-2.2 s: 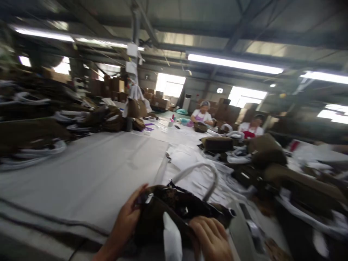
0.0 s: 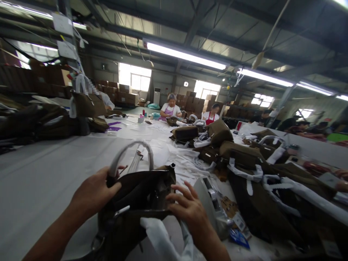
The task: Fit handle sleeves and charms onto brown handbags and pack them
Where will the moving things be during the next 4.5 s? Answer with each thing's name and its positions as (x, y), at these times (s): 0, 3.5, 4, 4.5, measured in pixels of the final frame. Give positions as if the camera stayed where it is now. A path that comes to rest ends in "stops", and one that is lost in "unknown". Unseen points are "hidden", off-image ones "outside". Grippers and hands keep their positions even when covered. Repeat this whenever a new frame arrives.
brown handbag with white-wrapped handles: (139, 212) (145, 242) (145, 230) (146, 219)

